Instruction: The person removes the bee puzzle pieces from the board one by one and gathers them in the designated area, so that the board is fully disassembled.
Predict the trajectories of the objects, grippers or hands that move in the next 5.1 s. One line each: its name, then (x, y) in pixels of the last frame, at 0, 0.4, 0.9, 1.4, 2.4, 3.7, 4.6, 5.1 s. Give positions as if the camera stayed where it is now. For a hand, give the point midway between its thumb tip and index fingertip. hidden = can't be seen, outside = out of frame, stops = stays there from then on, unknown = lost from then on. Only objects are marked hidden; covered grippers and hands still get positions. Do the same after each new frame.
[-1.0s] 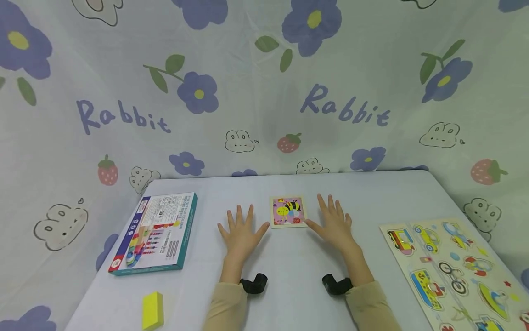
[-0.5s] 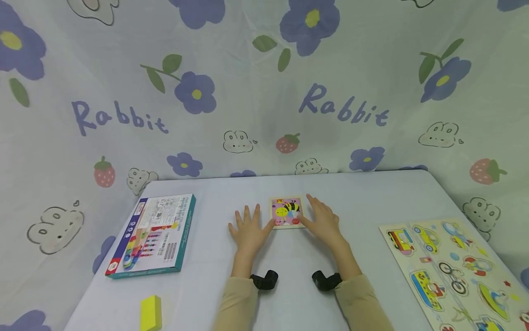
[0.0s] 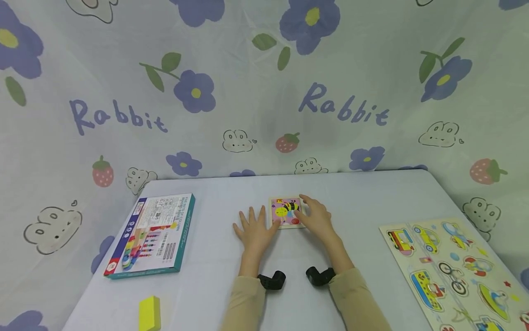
right hand: (293, 205) (285, 205) (276, 204) (271, 206) (271, 209) (271, 208) (269, 207) (269, 204)

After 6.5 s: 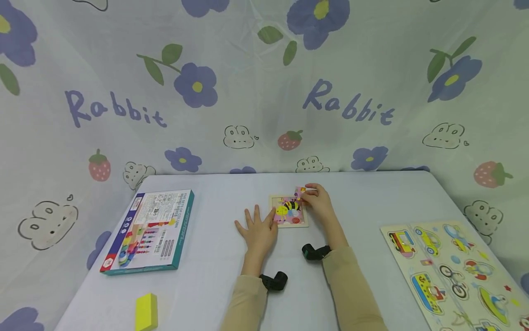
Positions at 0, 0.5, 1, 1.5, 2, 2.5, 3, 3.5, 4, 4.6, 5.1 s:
pink puzzle piece with orange mark: (301, 192) (313, 194) (316, 197) stops
right hand: (299, 191) (312, 192) (316, 198) (318, 198) (318, 198) (312, 196) (288, 200) (274, 205) (275, 206) (277, 203) (280, 202)

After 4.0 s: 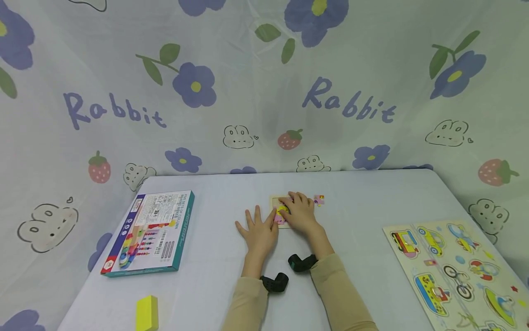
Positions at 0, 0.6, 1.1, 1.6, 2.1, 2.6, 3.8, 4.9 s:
pink puzzle piece with antenna and stripes: hidden hidden (286, 203) (288, 202) (288, 201) (289, 202) (297, 195) (333, 197)
right hand: (275, 206) (278, 203) (281, 202) (282, 199) (284, 201) (284, 202) (294, 190) (334, 196)

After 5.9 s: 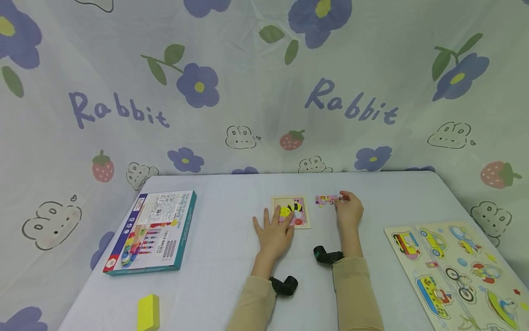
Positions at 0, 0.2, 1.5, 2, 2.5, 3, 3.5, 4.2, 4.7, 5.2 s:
pink corner puzzle piece with bee tail: (299, 202) (299, 202) (298, 204) (298, 203) (299, 202) (308, 192) (321, 189) (343, 194) (346, 199) (346, 199)
right hand: (336, 197) (335, 196) (291, 206) (290, 208) (293, 203) (307, 191) (322, 188) (345, 192) (349, 197) (349, 198)

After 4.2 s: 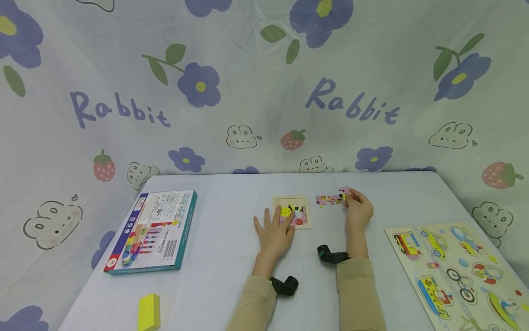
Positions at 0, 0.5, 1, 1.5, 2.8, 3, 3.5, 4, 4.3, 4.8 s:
right hand: (346, 192) (350, 197) (350, 198) (351, 196) (285, 203) (283, 206) (277, 211) stops

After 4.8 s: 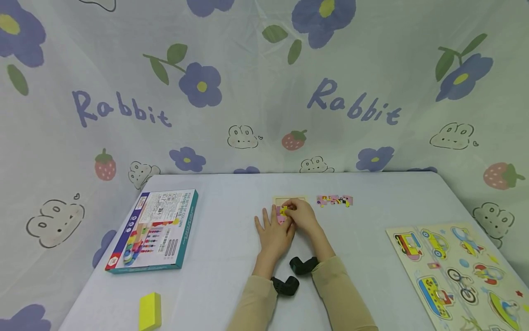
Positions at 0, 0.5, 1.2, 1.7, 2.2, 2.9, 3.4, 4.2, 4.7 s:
puzzle piece with yellow bee face: (283, 210) (288, 204) (316, 204) (322, 209) (323, 211) hidden hidden (326, 212) (326, 212)
right hand: (280, 210) (286, 203) (316, 202) (323, 208) (325, 208) (308, 201) (291, 210) (285, 212) (284, 212)

